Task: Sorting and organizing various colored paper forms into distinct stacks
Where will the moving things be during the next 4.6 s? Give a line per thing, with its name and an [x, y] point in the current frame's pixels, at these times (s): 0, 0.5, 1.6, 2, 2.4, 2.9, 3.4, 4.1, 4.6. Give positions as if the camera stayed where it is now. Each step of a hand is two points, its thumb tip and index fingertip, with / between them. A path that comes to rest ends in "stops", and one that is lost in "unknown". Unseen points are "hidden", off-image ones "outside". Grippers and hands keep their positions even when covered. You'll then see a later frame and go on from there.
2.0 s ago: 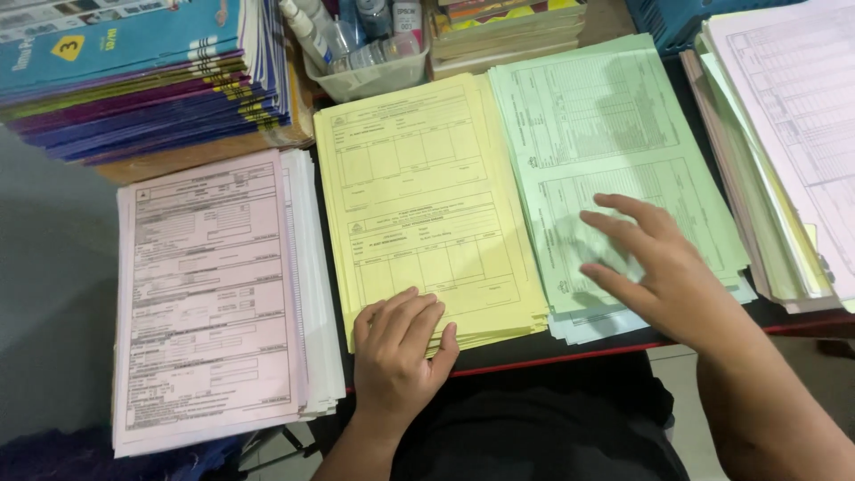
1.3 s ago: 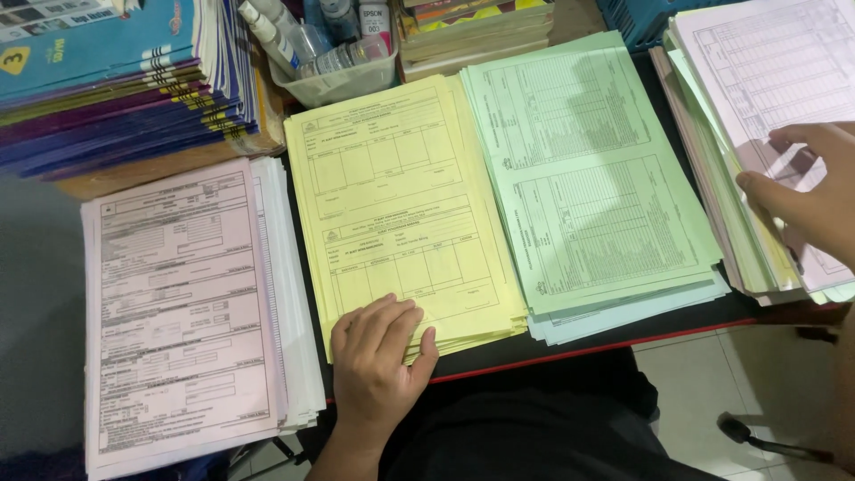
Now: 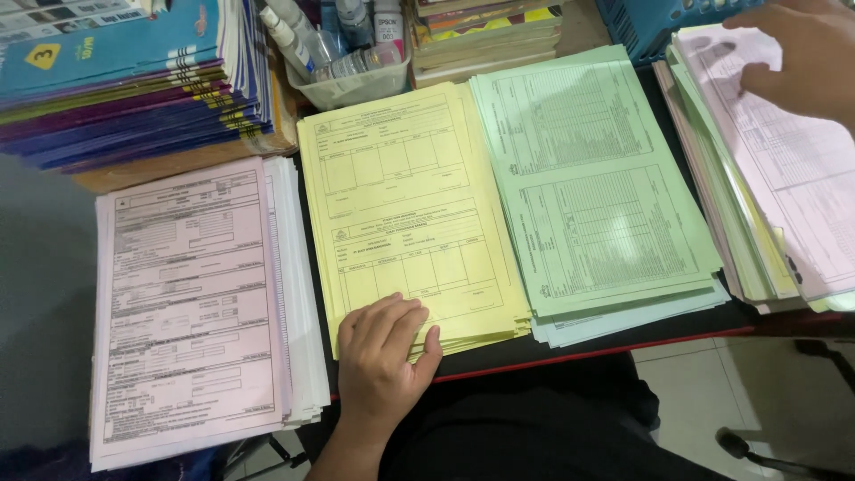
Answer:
pink printed form: [795, 154] [782, 140] [780, 145] [753, 152] [540, 182] [443, 318] [349, 364] [396, 315] [142, 364]
left hand: [433, 325]/[426, 315] [432, 326]/[424, 315] [432, 324]/[424, 315] [431, 328]/[423, 326] [508, 425]/[468, 317] [485, 391]/[466, 388] [356, 396]/[389, 362] [336, 388]/[318, 312] [91, 369]/[13, 318]
right hand: [743, 65]/[731, 22] [730, 80]/[710, 21] [731, 50]/[734, 40] [719, 51]/[713, 43] [519, 243]/[514, 228] [405, 353]/[392, 342] [501, 324]/[498, 201] [497, 294]/[502, 254] [504, 307]/[500, 258]

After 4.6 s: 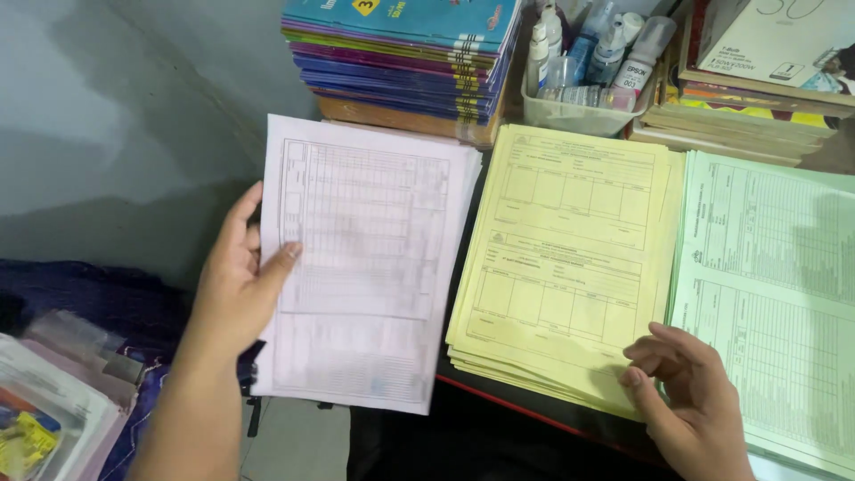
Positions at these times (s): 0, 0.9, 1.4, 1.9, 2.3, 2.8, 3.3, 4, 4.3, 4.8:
pink printed form: [361, 265] [345, 231] [353, 226] stops
left hand: [298, 248]/[269, 187] [318, 189]/[274, 166] [289, 252]/[243, 230] [307, 265]/[260, 229] [369, 289]/[345, 241] [418, 323]/[403, 275] [532, 378]/[535, 362] [531, 371]/[531, 353] stops
right hand: [633, 378]/[653, 330] [595, 379]/[594, 358] [613, 384]/[602, 373] outside outside outside outside outside outside outside

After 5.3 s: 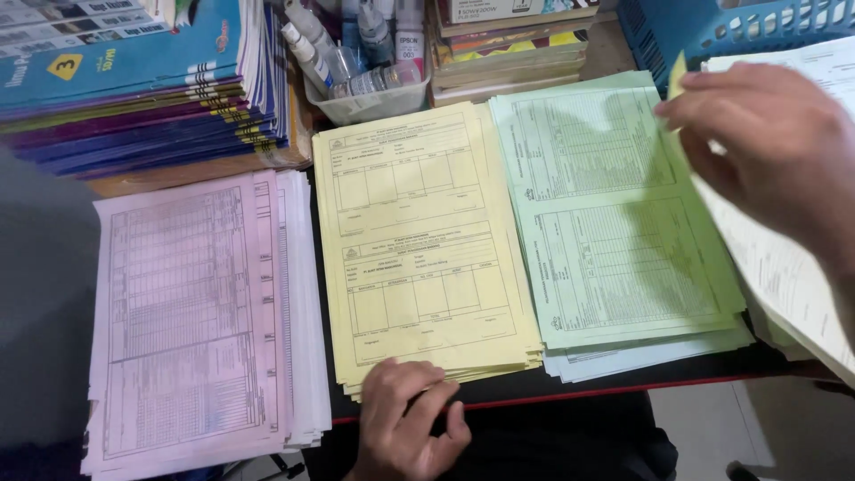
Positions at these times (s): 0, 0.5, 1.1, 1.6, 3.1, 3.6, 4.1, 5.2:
yellow printed form: [788, 267] [540, 339] [437, 296] [411, 312] [418, 235] [418, 235] [418, 235] [425, 315]
bundle of yellow forms: [421, 240] [421, 240] [421, 240] [421, 240] [421, 240] [421, 240] [421, 240] [426, 313]
left hand: [461, 402]/[455, 386] [510, 386]/[514, 372] [418, 362]/[406, 365] [377, 368]/[363, 312] [384, 344]/[352, 310] [388, 340]/[351, 302] [368, 340]/[337, 305] [347, 364]/[330, 314]
right hand: [678, 127]/[668, 126] [516, 168]/[511, 182] [516, 461]/[474, 382] [526, 391]/[512, 387] [550, 326]/[537, 309] [530, 327]/[524, 313] [523, 332]/[521, 316] [571, 348]/[547, 337]

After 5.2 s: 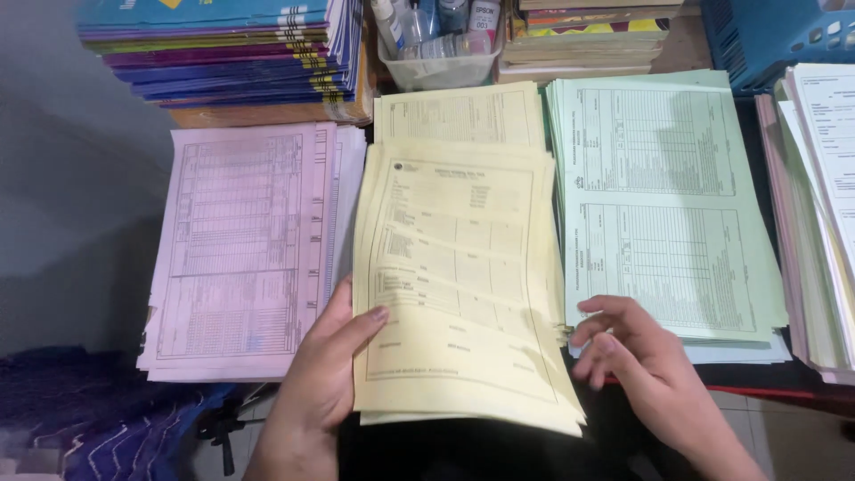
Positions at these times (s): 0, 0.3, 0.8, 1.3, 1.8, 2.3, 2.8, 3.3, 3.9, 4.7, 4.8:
yellow printed form: [461, 281] [471, 327] [482, 299] [508, 138] [566, 142] [543, 169] [495, 182] [503, 215] [494, 207] [546, 314] [532, 296]
bundle of yellow forms: [461, 281] [471, 327] [483, 299] [508, 138] [566, 141] [543, 168] [496, 182] [503, 214] [495, 206] [546, 313] [533, 295]
left hand: [384, 312]/[371, 266] [385, 358]/[375, 309] [405, 320]/[383, 255] [391, 202]/[344, 159] [426, 252]/[394, 210] [363, 270]/[302, 215] [348, 260]/[314, 234] [361, 253]/[301, 233] [362, 266]/[290, 244] [430, 367]/[445, 339] [420, 362]/[433, 327]
right hand: [599, 335]/[576, 322] [575, 347]/[522, 339] [567, 339]/[552, 290] [599, 181]/[628, 128] [714, 115]/[773, 93] [684, 224]/[715, 152] [623, 252]/[630, 235] [634, 232]/[675, 207] [629, 245]/[660, 212] [685, 244]/[670, 209] [717, 232]/[712, 188]

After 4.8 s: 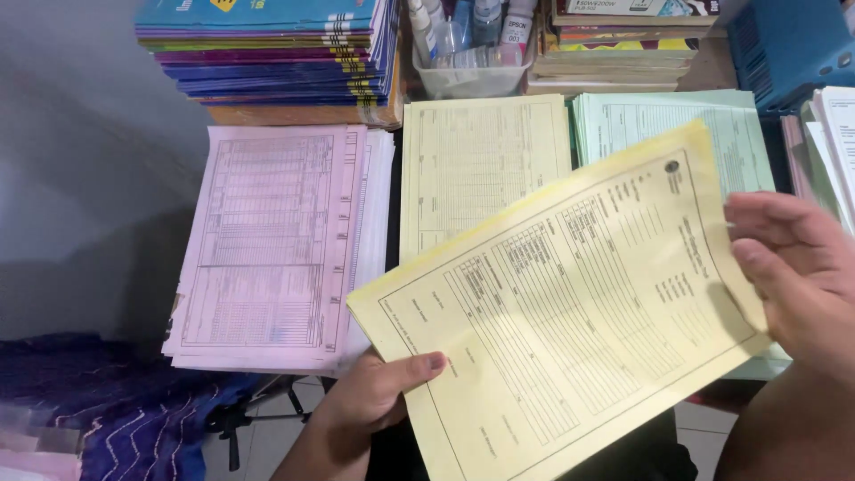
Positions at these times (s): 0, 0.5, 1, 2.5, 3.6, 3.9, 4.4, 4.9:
yellow printed form: [554, 301] [483, 220] [491, 223] [488, 213] stops
bundle of yellow forms: [554, 301] [483, 221] [491, 223] stops
green printed form: [842, 140] [842, 140] [842, 140] [842, 140] [842, 140] [842, 140] [842, 140] outside
left hand: [440, 360]/[453, 328] [457, 324]/[444, 324] [410, 313]/[386, 255] [460, 341]/[463, 333] [459, 340]/[462, 334] [457, 339]/[461, 334] [455, 342]/[463, 337] [454, 347]/[463, 336]
right hand: [742, 247]/[737, 204] [604, 337]/[562, 282] [561, 303]/[553, 249] outside outside outside outside outside

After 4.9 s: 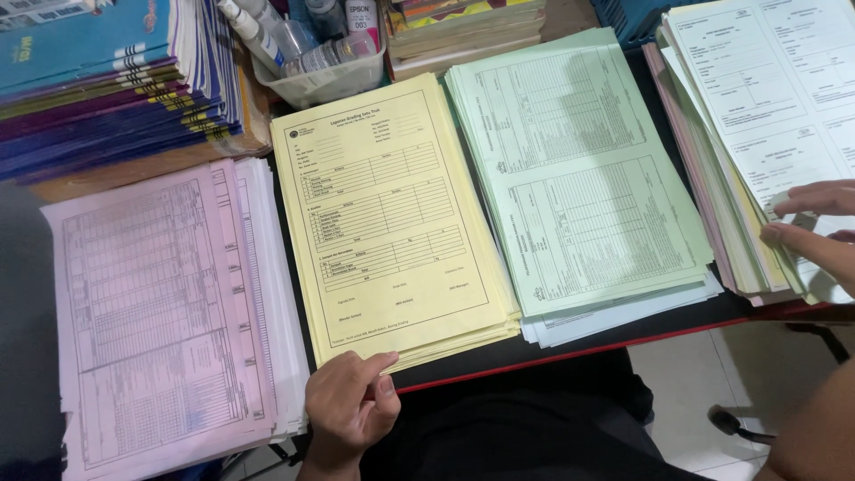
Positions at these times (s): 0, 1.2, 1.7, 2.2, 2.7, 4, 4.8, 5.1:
green printed form: [778, 120] [781, 115] [610, 179] [368, 320] [563, 196] [571, 171] stops
blank pale pink sheet: hidden hidden [754, 127] [754, 127] [754, 127] [754, 127] [793, 85] [779, 102]
left hand: [385, 377]/[395, 359] [379, 378]/[394, 359] [447, 397]/[442, 335] [346, 360]/[361, 326] [388, 348]/[375, 320] [393, 342]/[387, 326] stops
right hand: [765, 230]/[781, 206] [791, 205]/[797, 199] [611, 329]/[589, 304] [450, 410]/[409, 395] [639, 272]/[576, 252] [723, 187]/[760, 148] [790, 178]/[791, 183] [751, 210]/[765, 198]

